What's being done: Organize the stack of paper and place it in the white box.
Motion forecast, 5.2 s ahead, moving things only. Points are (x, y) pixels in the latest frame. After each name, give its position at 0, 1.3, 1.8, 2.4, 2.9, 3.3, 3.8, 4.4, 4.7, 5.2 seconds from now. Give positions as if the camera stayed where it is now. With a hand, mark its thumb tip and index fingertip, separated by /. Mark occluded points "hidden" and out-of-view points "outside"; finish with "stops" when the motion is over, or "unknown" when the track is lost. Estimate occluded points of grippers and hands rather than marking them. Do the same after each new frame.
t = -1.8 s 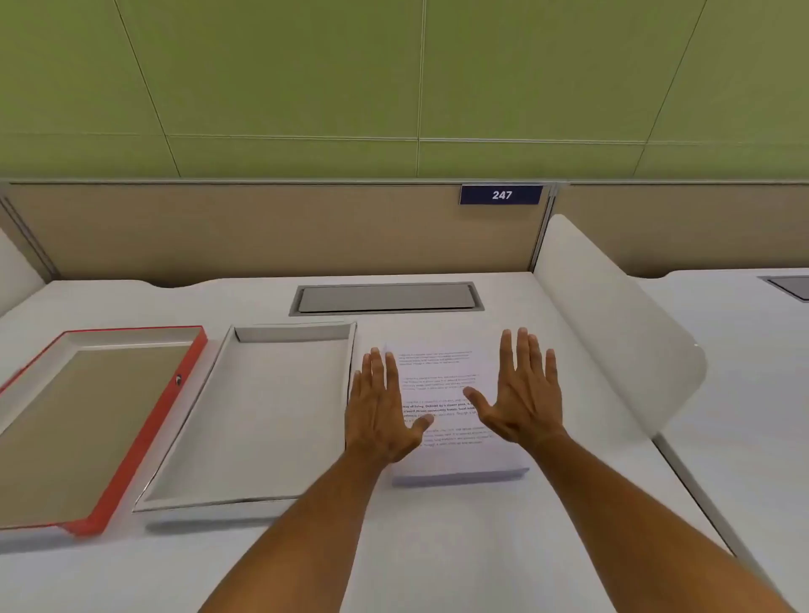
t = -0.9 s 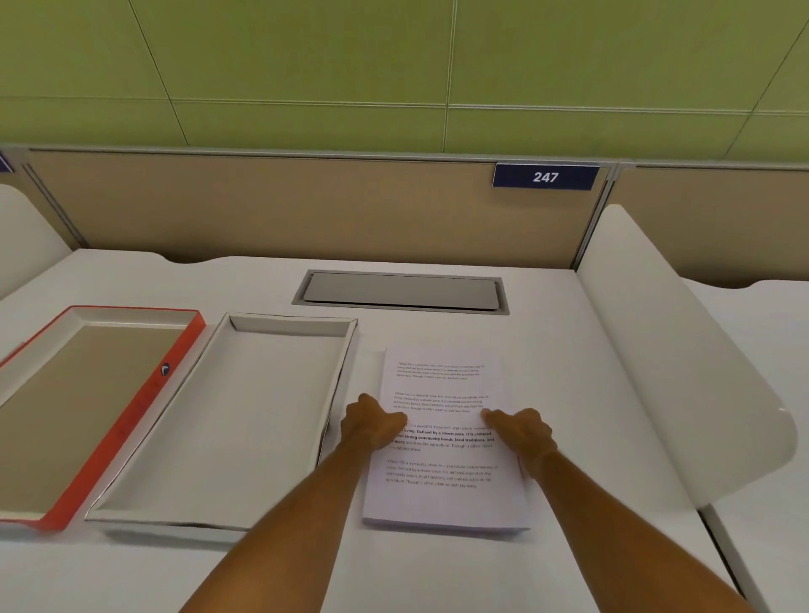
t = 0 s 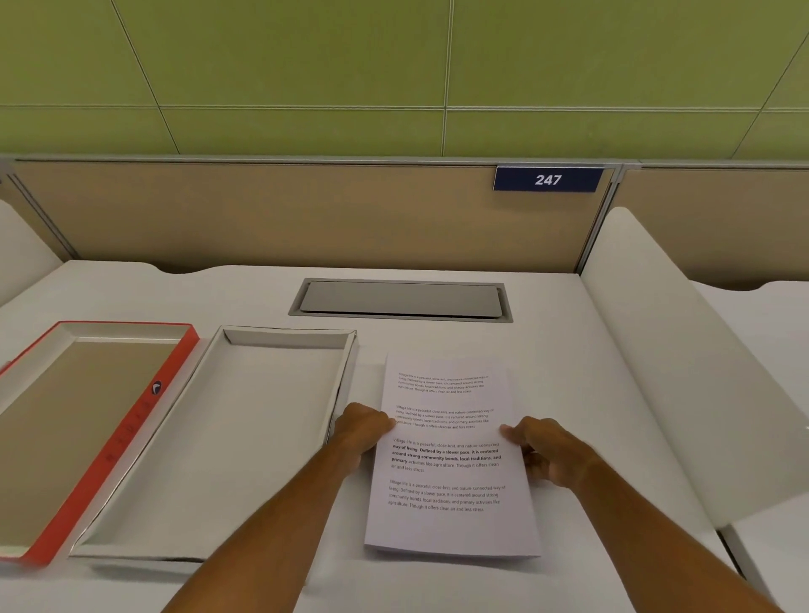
stack of printed paper: (450, 446) (463, 382) (460, 378) (457, 374) (456, 372) (406, 354) (279, 389) (262, 426) (257, 428) (255, 431)
left hand: (392, 421)/(387, 429) (399, 278)/(397, 284) (395, 319)/(384, 308) (384, 347)/(373, 332) (380, 365)/(372, 356) (311, 345)/(307, 334) (207, 371)/(201, 375) (205, 397)/(188, 397) (205, 398)/(191, 396) (210, 394)/(206, 397)
right hand: (503, 435)/(501, 438) (539, 293)/(520, 304) (531, 327)/(523, 311) (517, 362)/(521, 338) (520, 378)/(520, 366) (472, 346)/(466, 336) (335, 367)/(340, 383) (306, 399)/(311, 404) (300, 403)/(306, 402) (288, 415)/(295, 414)

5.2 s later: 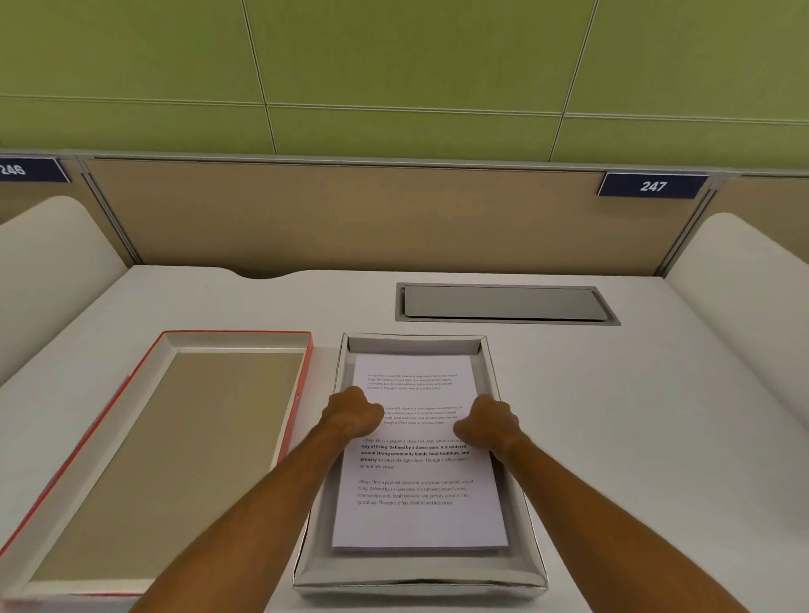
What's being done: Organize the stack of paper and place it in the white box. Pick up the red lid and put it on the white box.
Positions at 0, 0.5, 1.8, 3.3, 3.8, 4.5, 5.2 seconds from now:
red box lid: (183, 445) (183, 445) (183, 445) (183, 445) (183, 445) (229, 385) (365, 400)
left hand: (375, 405)/(366, 409) (392, 415)/(357, 399) (339, 412)/(362, 432) (316, 493)/(258, 417) (277, 480)/(268, 473) (87, 314)/(101, 325) (232, 403)/(235, 420)
right hand: (460, 424)/(467, 423) (446, 437)/(461, 434) (455, 451)/(457, 457) (335, 511)/(384, 411) (309, 484)/(368, 409) (311, 411)/(320, 402) (454, 414)/(441, 420)

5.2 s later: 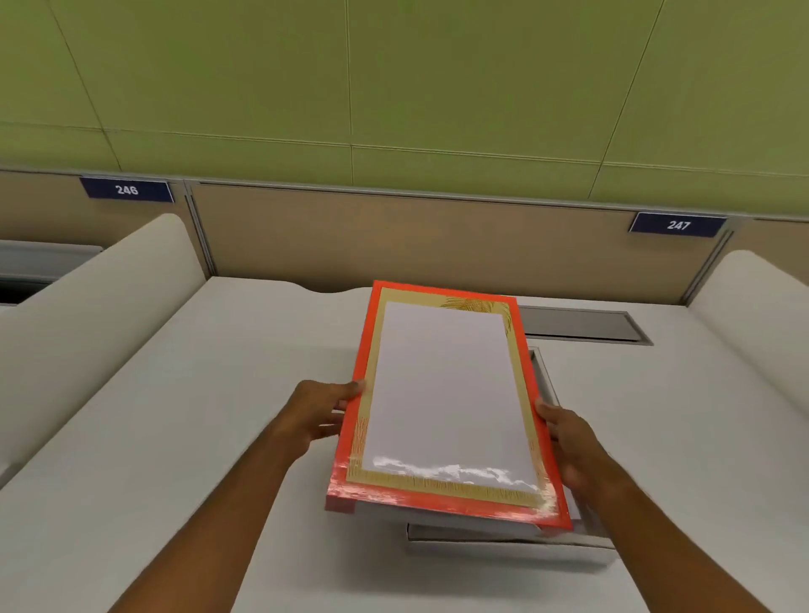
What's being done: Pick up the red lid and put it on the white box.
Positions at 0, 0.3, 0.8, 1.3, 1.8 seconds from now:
red box lid: (446, 394) (488, 411) (496, 431) (493, 437) (491, 439)
left hand: (362, 381)/(358, 397) (412, 411)/(403, 425) (425, 427)/(416, 443) (418, 417)/(409, 420) (415, 420)/(408, 422)
right hand: (537, 402)/(522, 409) (579, 414)/(565, 425) (580, 428)/(572, 441) (573, 421)/(574, 428) (570, 423)/(573, 432)

